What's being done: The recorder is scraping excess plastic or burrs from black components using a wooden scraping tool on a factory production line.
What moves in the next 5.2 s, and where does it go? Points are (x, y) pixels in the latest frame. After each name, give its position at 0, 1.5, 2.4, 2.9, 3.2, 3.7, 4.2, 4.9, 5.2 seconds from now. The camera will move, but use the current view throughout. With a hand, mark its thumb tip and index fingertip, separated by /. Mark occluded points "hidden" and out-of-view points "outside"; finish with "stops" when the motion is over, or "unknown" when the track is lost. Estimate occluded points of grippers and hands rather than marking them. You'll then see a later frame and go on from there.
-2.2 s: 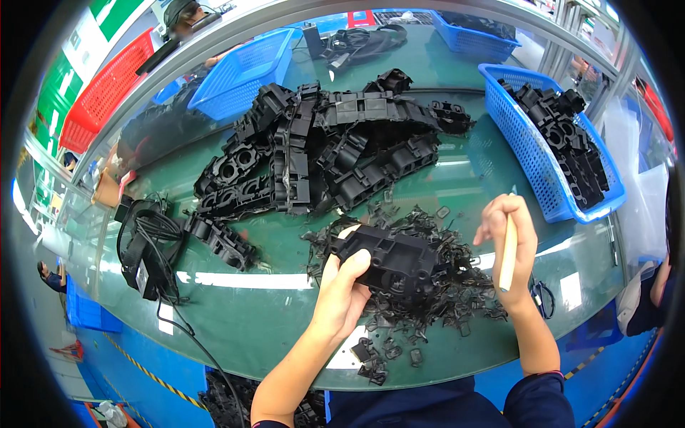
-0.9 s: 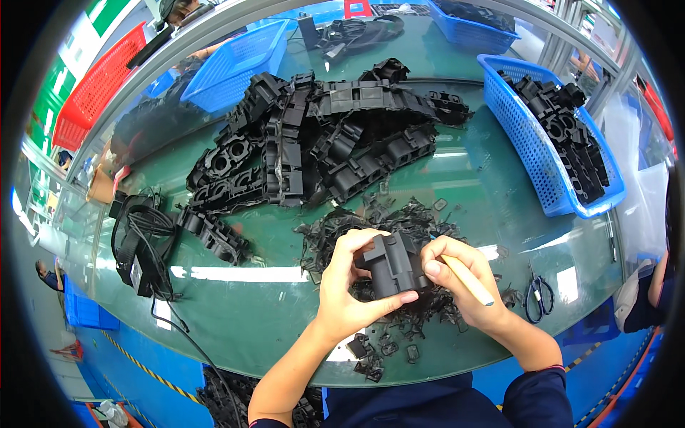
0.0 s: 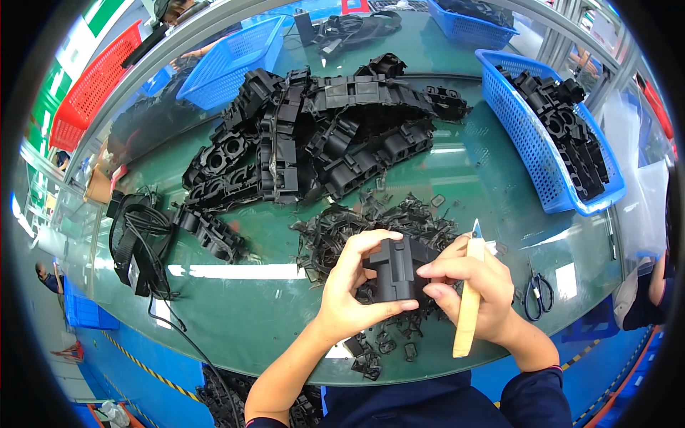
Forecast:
black plastic component with two holes: (398, 270) (402, 283) (399, 286) (397, 289) (382, 291) (379, 277) (379, 268) stops
wooden-handled scraping knife: (470, 291) (494, 281) (474, 300) (486, 254) (497, 255) (474, 287) (456, 313) (477, 278) (475, 296)
left hand: (415, 310)/(392, 234) (402, 321)/(404, 244) (408, 312)/(406, 250) (401, 322)/(401, 252) (359, 296)/(386, 236) (352, 279)/(366, 223) (366, 280)/(363, 221) (349, 260)/(362, 217) (355, 265)/(364, 216)
right hand: (422, 287)/(425, 270) (454, 273)/(446, 243) (432, 283)/(437, 273) (448, 255)/(453, 255) (456, 251)/(461, 242) (429, 292)/(434, 279) (417, 293)/(426, 284) (433, 273)/(440, 260) (431, 285)/(437, 270)

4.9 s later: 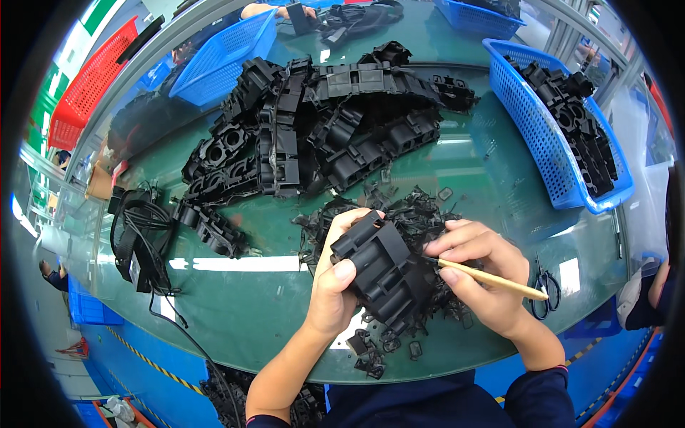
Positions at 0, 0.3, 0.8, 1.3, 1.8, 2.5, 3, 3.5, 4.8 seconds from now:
black plastic component with two holes: (383, 271) (387, 269) (381, 262) (372, 250) (389, 237) (383, 238) (384, 239) (385, 244) (405, 245)
wooden-handled scraping knife: (487, 278) (484, 298) (509, 281) (466, 290) (503, 279) (470, 294) (475, 286) (454, 301) (500, 271)
left hand: (352, 259)/(367, 211) (358, 264)/(368, 210) (329, 230)/(369, 213) (318, 233)/(353, 209) (384, 248)/(357, 205) (393, 253)/(350, 206) (393, 256)/(346, 204) (398, 259)/(346, 209) (415, 272)/(397, 211)
right hand: (441, 272)/(449, 258) (438, 285)/(446, 270) (472, 253)/(459, 239) (418, 288)/(423, 272) (481, 244)/(450, 229) (423, 287)/(426, 272) (426, 286)/(428, 274) (413, 287)/(422, 278) (455, 264)/(458, 232)

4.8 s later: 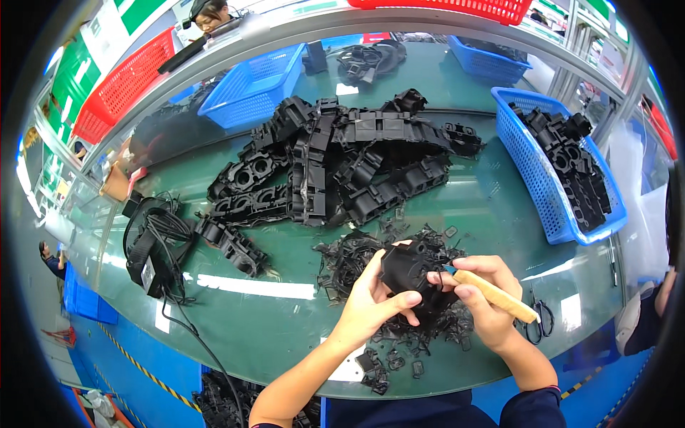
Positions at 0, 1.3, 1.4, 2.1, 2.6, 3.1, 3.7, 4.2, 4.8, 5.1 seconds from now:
black plastic component with two holes: (414, 273) (419, 277) (420, 274) (417, 295) (384, 262) (393, 267) (378, 271) (349, 266) (358, 277) (361, 269)
wooden-handled scraping knife: (493, 294) (478, 302) (481, 301) (545, 252) (479, 268) (481, 264) (485, 259) (458, 272) (453, 301) (445, 318)
left hand: (423, 295)/(409, 244) (430, 297)/(407, 255) (430, 295)/(408, 257) (401, 292)/(425, 259) (364, 250)/(393, 247) (358, 251)/(393, 240) (338, 245)/(379, 233) (297, 246)/(356, 218) (315, 255)/(362, 226) (330, 256)/(368, 231)
right hand: (456, 289)/(460, 262) (439, 292)/(448, 288) (446, 286)/(453, 285) (522, 224)/(525, 226) (448, 266)/(454, 261) (450, 260)/(456, 258) (452, 254)/(457, 250) (424, 267)/(424, 262) (406, 306)/(415, 290) (398, 315)/(406, 296)

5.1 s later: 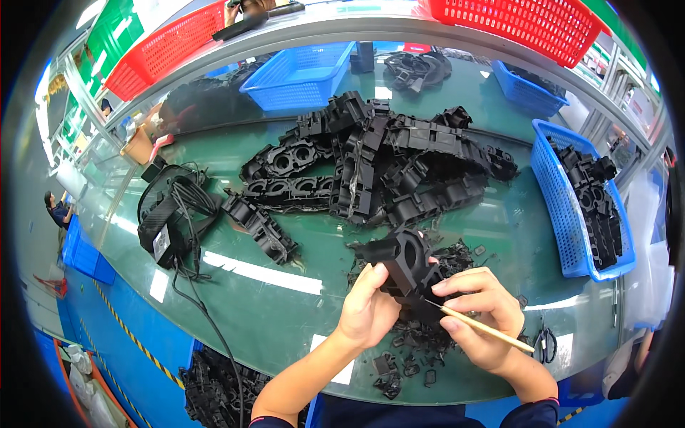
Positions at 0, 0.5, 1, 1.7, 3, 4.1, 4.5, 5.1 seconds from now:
black plastic component with two holes: (405, 272) (409, 281) (451, 305) (391, 297) (391, 311) (420, 289) stops
wooden-handled scraping knife: (482, 326) (489, 313) (512, 283) (473, 315) (459, 341) (486, 288) (489, 279) (486, 281)
left hand: (380, 255)/(414, 237) (396, 247)/(419, 252) (392, 257)/(461, 266) (350, 244)/(387, 242) (367, 242)/(404, 257) (421, 265)/(411, 241) (423, 273)/(409, 243) (418, 276)/(405, 252)
right hand: (437, 320)/(451, 303) (449, 303)/(461, 288) (483, 255)/(494, 244) (432, 305)/(442, 294) (427, 317)/(434, 310) (445, 282)/(450, 280) (452, 275)/(451, 275) (444, 277)/(448, 278)

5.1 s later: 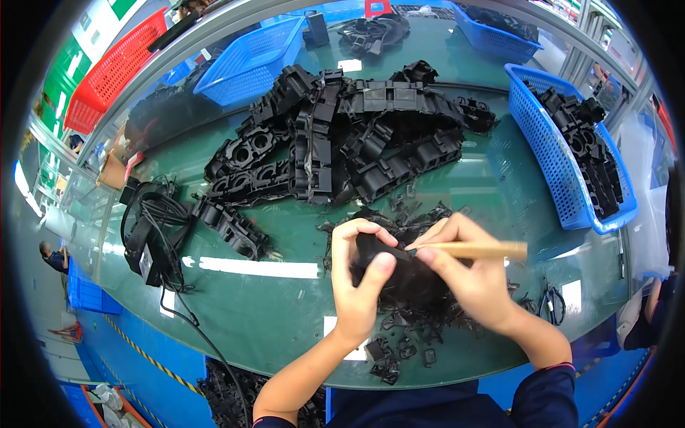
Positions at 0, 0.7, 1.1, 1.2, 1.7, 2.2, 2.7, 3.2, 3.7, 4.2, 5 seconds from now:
black plastic component with two holes: (398, 272) (380, 277) (380, 280) (383, 281) (387, 285) (385, 284) (377, 288) (379, 277) (372, 293) (369, 292) (380, 246)
wooden-handled scraping knife: (471, 250) (490, 270) (477, 269) (477, 269) (473, 280) (450, 336) (498, 247) (465, 275) (478, 250) (483, 249) (453, 294)
left hand: (389, 255)/(374, 229) (374, 260)/(363, 226) (385, 272)/(372, 229) (392, 275)/(375, 231) (400, 275)/(387, 235) (395, 268)/(388, 241) (369, 270)/(378, 233) (405, 281)/(386, 239) (360, 275)/(375, 237) (360, 285)/(370, 232) (324, 259)/(384, 198)
right hand: (421, 252)/(426, 251) (433, 273)/(445, 262) (425, 284)/(429, 273) (424, 287)/(427, 277) (419, 298)/(433, 290) (422, 290)/(433, 287) (447, 242)/(442, 235) (415, 282)/(412, 282) (458, 263)/(445, 268) (449, 255)/(436, 225) (401, 295)/(421, 238)

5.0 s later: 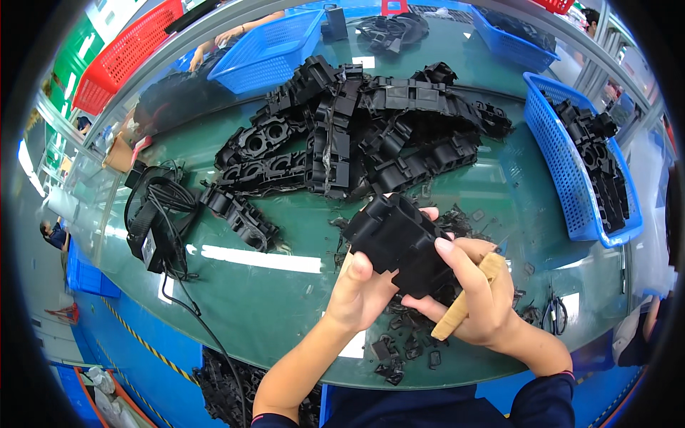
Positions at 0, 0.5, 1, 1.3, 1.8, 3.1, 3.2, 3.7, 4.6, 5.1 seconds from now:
black plastic component with two holes: (400, 244) (410, 244) (409, 246) (414, 239) (410, 282) (407, 259) (408, 260) (411, 265) (407, 265) (396, 276)
wooden-handled scraping knife: (469, 296) (490, 265) (472, 271) (464, 277) (527, 299) (456, 335) (473, 320) (480, 319) (467, 327) (525, 240)
left hand: (347, 254)/(404, 197) (393, 266)/(371, 192) (406, 259)/(372, 187) (415, 252)/(383, 187) (378, 226)/(418, 239) (428, 272)/(408, 234) (428, 269)/(410, 235) (415, 262)/(414, 237) (424, 264)/(416, 237) (347, 214)/(412, 228)
right hand: (415, 295)/(443, 239) (447, 271)/(440, 218) (434, 266)/(418, 245) (431, 259)/(432, 228) (502, 310)/(455, 253) (426, 293)/(433, 287) (427, 294)/(439, 285) (433, 295)/(444, 284) (432, 300)/(435, 285) (487, 230)/(485, 222)

